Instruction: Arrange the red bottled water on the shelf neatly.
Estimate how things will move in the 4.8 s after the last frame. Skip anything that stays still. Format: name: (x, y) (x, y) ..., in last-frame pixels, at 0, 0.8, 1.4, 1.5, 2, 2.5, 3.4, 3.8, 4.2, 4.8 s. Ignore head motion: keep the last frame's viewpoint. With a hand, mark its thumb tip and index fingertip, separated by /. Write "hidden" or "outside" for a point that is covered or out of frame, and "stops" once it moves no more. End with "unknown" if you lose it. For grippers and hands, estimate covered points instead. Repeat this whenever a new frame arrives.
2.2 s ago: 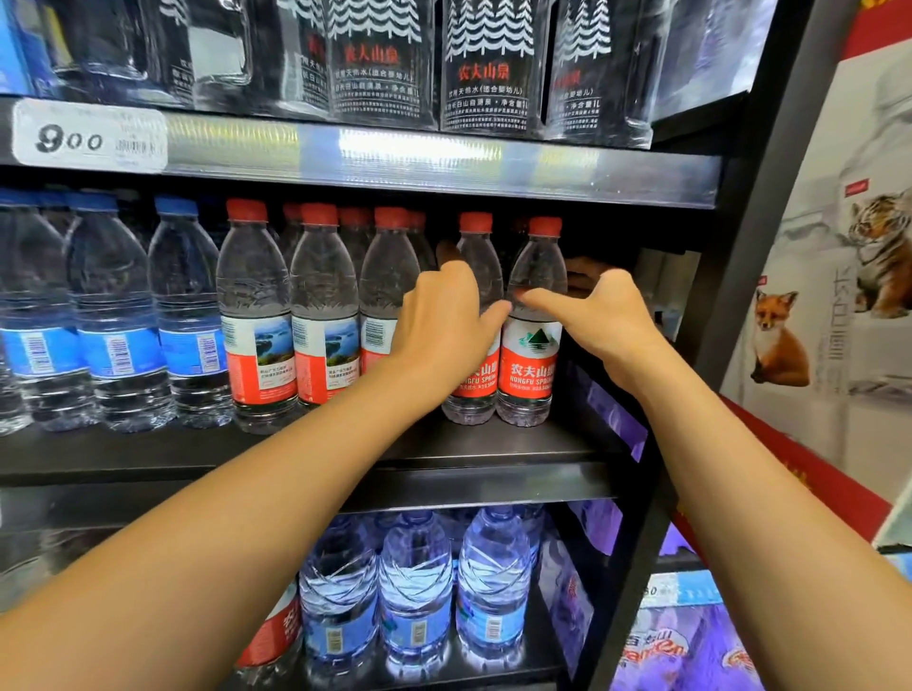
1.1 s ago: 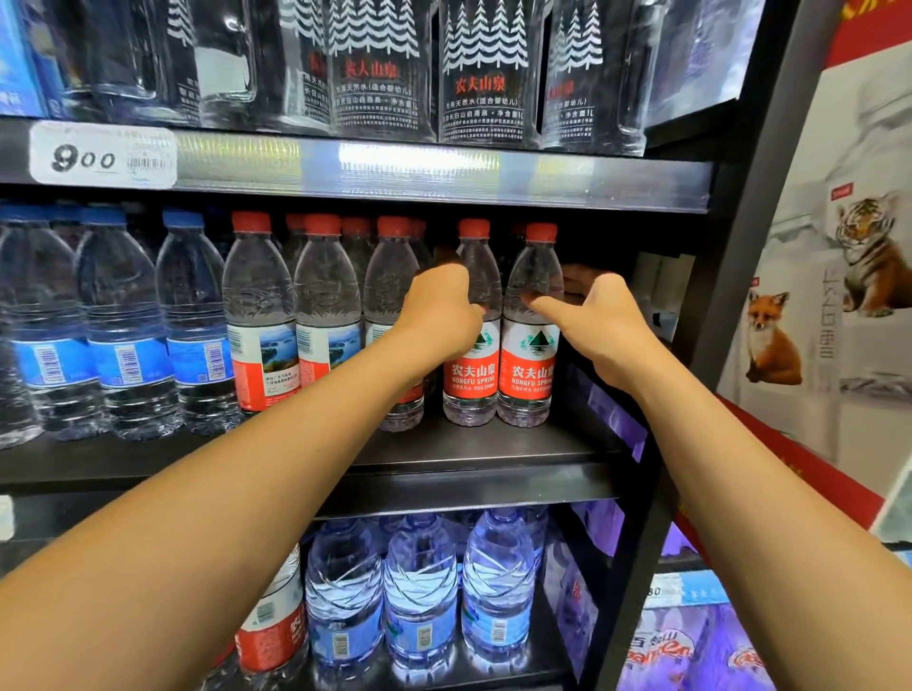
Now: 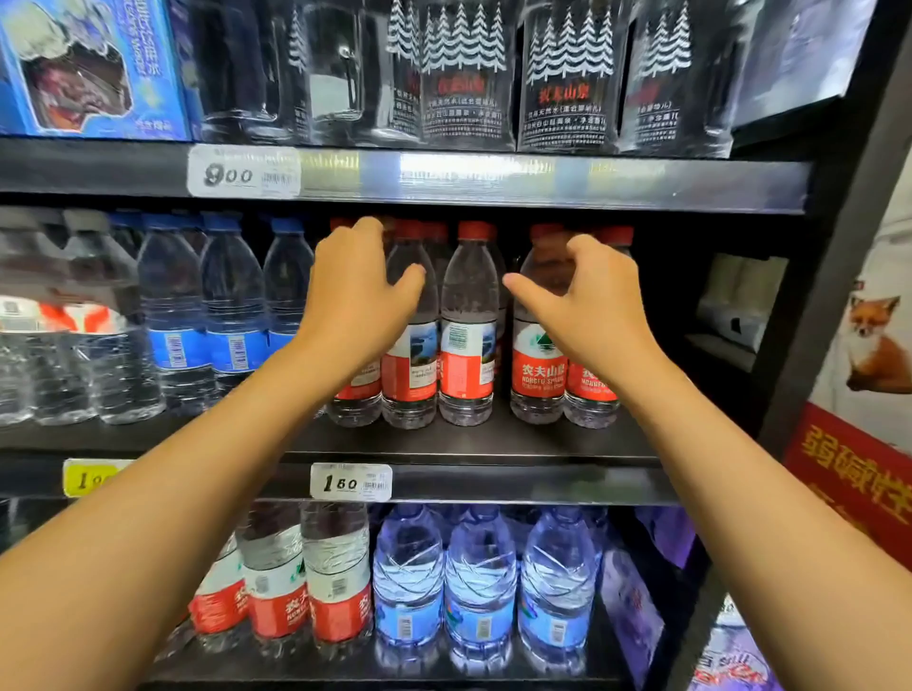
red-capped water bottle: (594, 356) (594, 356) (594, 356) (594, 356) (594, 356) (594, 356) (594, 356) (594, 356) (594, 356) (612, 330)
red-capped water bottle: (469, 326) (466, 325) (469, 326) (468, 324) (468, 327) (478, 328) (480, 327) (480, 328) (486, 336) (486, 336)
red-capped water bottle: (410, 331) (403, 329) (407, 327) (407, 327) (410, 327) (413, 328) (417, 327) (416, 327) (441, 298) (441, 298)
left hand: (415, 257)/(379, 261) (400, 262)/(386, 271) (402, 265)/(389, 276) (402, 268)/(387, 276) (424, 277)/(404, 276) (437, 277)/(406, 279) (438, 280)/(410, 281) (444, 280)/(410, 281) (447, 283)/(417, 268) (554, 268)/(547, 271)
right hand: (511, 269)/(543, 255) (483, 268)/(495, 260) (474, 261)/(492, 254) (473, 263)/(500, 274) (467, 265)/(502, 275) (474, 258)/(514, 278) (496, 268)/(521, 283) (492, 267)/(516, 276) (561, 253)/(570, 260) (612, 276)/(646, 293)

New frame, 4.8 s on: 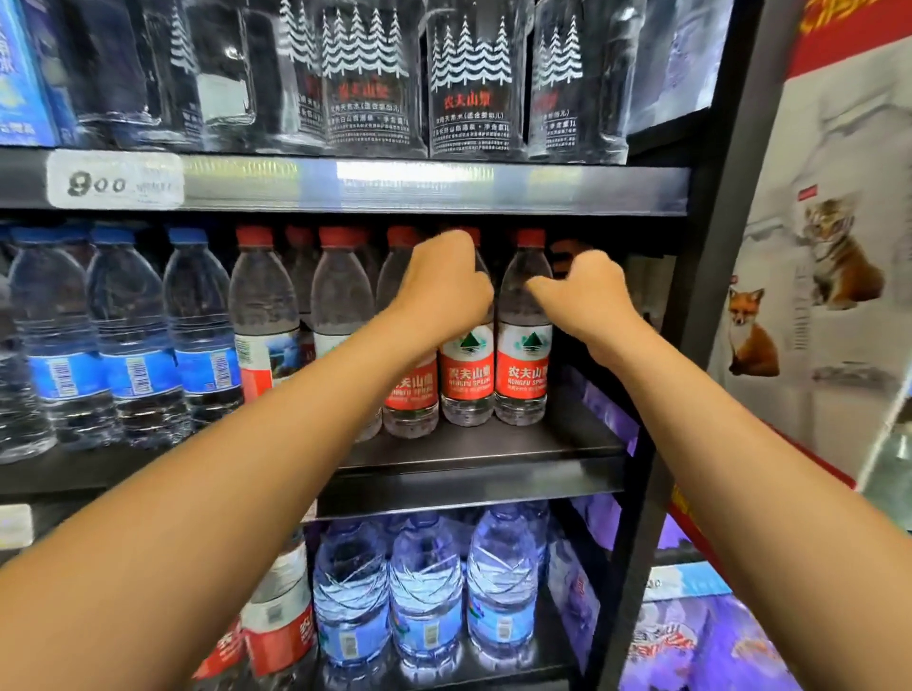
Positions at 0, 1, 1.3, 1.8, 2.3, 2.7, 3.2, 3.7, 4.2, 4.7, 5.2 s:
red-capped water bottle: (410, 356) (410, 356) (410, 356) (410, 356) (410, 356) (410, 356) (410, 356) (410, 356) (403, 332) stops
red-capped water bottle: (342, 313) (342, 313) (342, 313) (342, 313) (342, 313) (342, 313) (342, 313) (319, 342) (330, 338) (334, 337) (339, 336)
left hand: (468, 271)/(459, 275) (460, 261)/(452, 281) (461, 267)/(459, 290) (472, 250)/(473, 259) (446, 266)/(457, 273) (451, 263)/(448, 274) (442, 254)/(431, 257) (332, 260)/(302, 279) (346, 278)/(314, 301) (343, 279)/(304, 302) (343, 280)/(304, 305)
right hand: (528, 277)/(558, 293) (518, 280)/(531, 283) (523, 278)/(543, 292) (529, 277)/(554, 289) (523, 272)/(547, 288) (515, 271)/(539, 283) (524, 256)/(557, 266) (413, 264)/(442, 279) (416, 269)/(429, 280) (420, 263)/(448, 272) (464, 274)/(495, 295)

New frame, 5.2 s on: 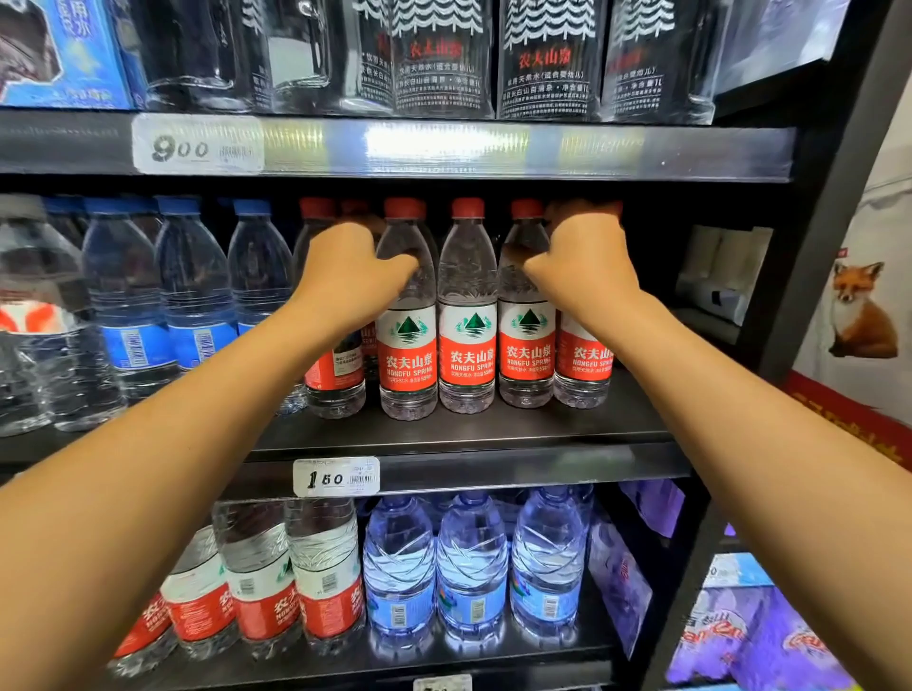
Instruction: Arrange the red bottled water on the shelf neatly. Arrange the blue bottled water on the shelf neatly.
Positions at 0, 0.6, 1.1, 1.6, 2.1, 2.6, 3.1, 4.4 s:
red-capped water bottle: (586, 316) (585, 314) (586, 316) (577, 297) stops
red-capped water bottle: (526, 306) (527, 307) (529, 308) (517, 282) stops
red-capped water bottle: (332, 331) (332, 331) (332, 331) (332, 331) (332, 331) (324, 312) (327, 312) (341, 309)
blue-capped water bottle: (262, 292) (262, 292) (262, 292) (262, 292) (262, 292) (239, 313) (267, 312) (277, 314)
left hand: (407, 253)/(371, 278) (411, 253)/(374, 283) (407, 256)/(375, 282) (363, 245)/(356, 265) (273, 252)/(266, 233) (241, 244)/(196, 257) (269, 243)/(248, 215) (279, 236)/(264, 230)
right hand: (529, 249)/(563, 270) (527, 249)/(562, 261) (525, 240)/(553, 246) (530, 237)/(575, 263) (294, 247)/(342, 221) (283, 245)/(324, 232) (307, 240)/(341, 259) (305, 245)/(339, 238)

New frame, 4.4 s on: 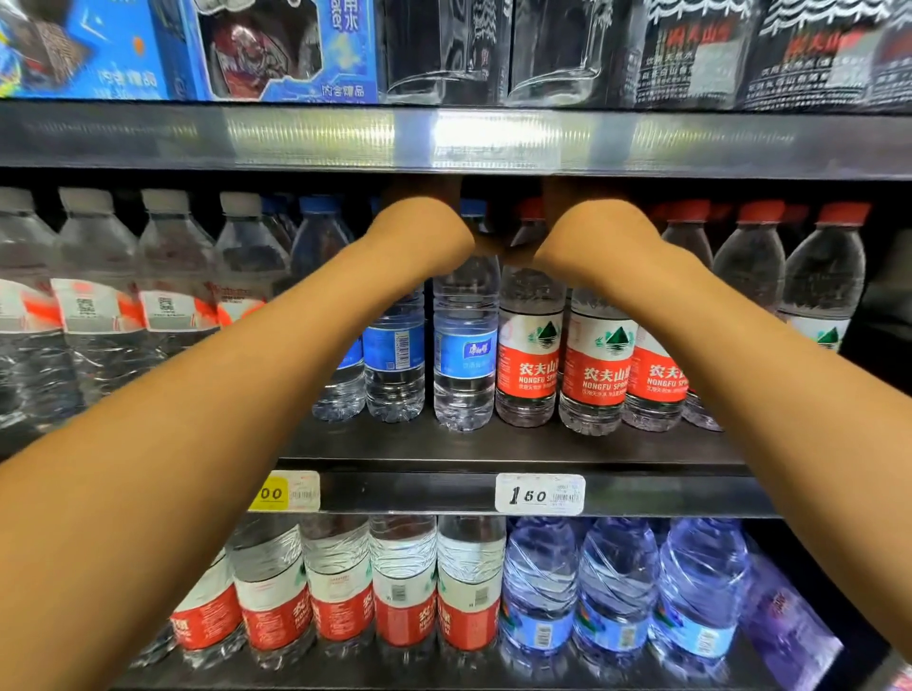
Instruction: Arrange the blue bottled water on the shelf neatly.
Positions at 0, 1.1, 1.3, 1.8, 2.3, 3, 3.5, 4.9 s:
blue-capped water bottle: (393, 328) (393, 328) (393, 328) (393, 328) (393, 328) (393, 328) (374, 317) (394, 317)
blue-capped water bottle: (331, 306) (331, 306) (331, 306) (331, 306) (331, 306) (331, 306) (311, 316) (327, 315)
left hand: (485, 239)/(457, 232) (503, 247)/(449, 246) (503, 239)/(450, 250) (496, 253)/(457, 261) (500, 252)/(456, 239) (338, 239)/(335, 236) (290, 242)/(238, 245) (305, 240)/(268, 260)
right hand: (512, 249)/(536, 241) (553, 239)/(574, 262) (541, 232)/(560, 250) (541, 247)/(570, 266) (523, 247)/(562, 265) (507, 248)/(557, 251) (362, 247)/(384, 257) (368, 239)/(406, 252)

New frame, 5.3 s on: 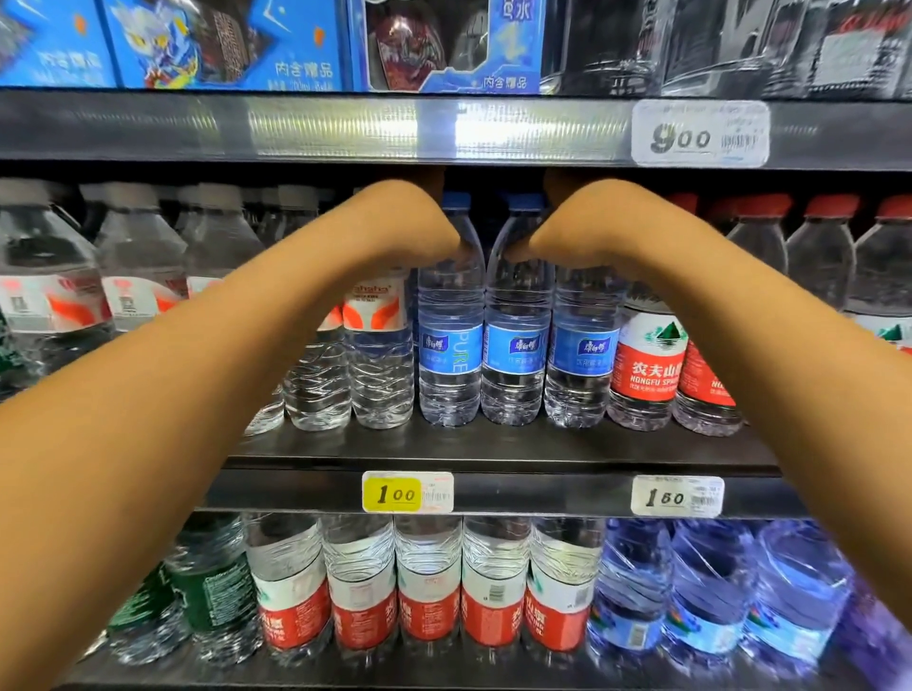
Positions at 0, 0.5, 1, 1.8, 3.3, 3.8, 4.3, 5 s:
red-capped water bottle: (744, 268) (744, 268) (744, 268) (744, 268) (744, 268) (744, 268) (753, 316) (739, 315)
left hand: (472, 251)/(428, 260) (477, 246)/(434, 255) (498, 243)/(436, 254) (481, 247)/(435, 259) (532, 422)/(513, 411) (621, 396)/(569, 364) (609, 394)/(558, 372) (701, 407)/(651, 402)
right hand: (499, 245)/(537, 255) (506, 245)/(541, 252) (496, 249)/(550, 257) (504, 250)/(558, 258) (647, 408)/(686, 417) (729, 384)/(794, 344) (716, 394)/(762, 366) (803, 393)/(863, 369)

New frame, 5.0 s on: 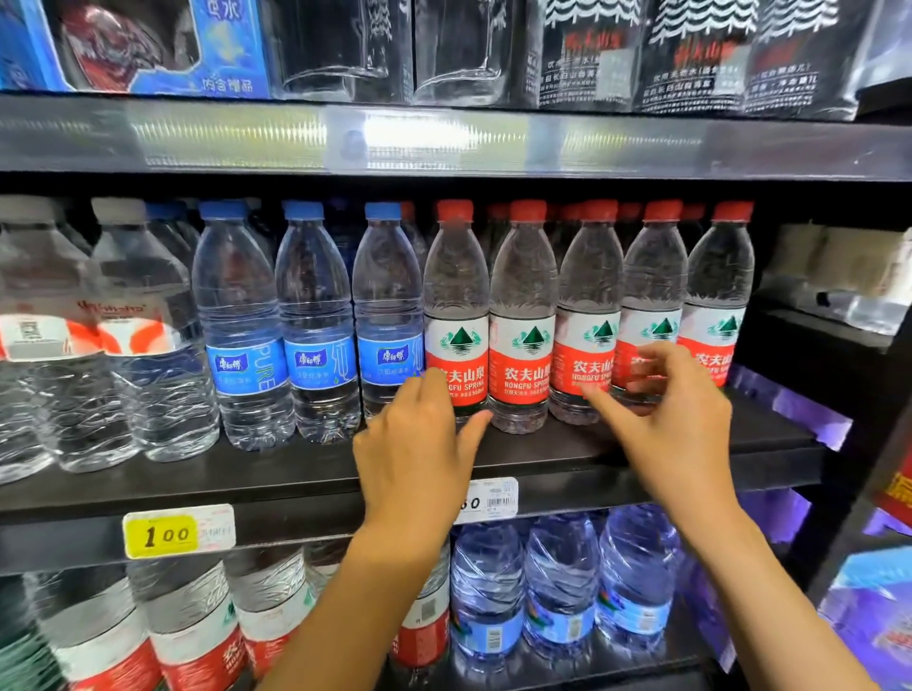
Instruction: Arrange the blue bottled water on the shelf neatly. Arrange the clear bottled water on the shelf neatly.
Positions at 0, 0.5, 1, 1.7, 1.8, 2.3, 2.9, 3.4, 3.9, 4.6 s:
left hand: (490, 410)/(440, 409) (489, 406)/(444, 400) (526, 399)/(500, 390) (535, 396)/(507, 388) (527, 404)/(492, 401) (400, 377)/(361, 362) (265, 315)/(233, 311) (251, 302)/(218, 303) (220, 325)/(194, 314) (48, 463)/(23, 438)
right hand: (585, 388)/(633, 362) (575, 402)/(610, 372) (527, 390)/(551, 359) (530, 388)/(554, 363) (535, 390)/(560, 363) (463, 246)/(500, 262) (433, 215)/(462, 182) (445, 222)/(467, 200) (448, 248)/(488, 270) (295, 406)/(335, 353)

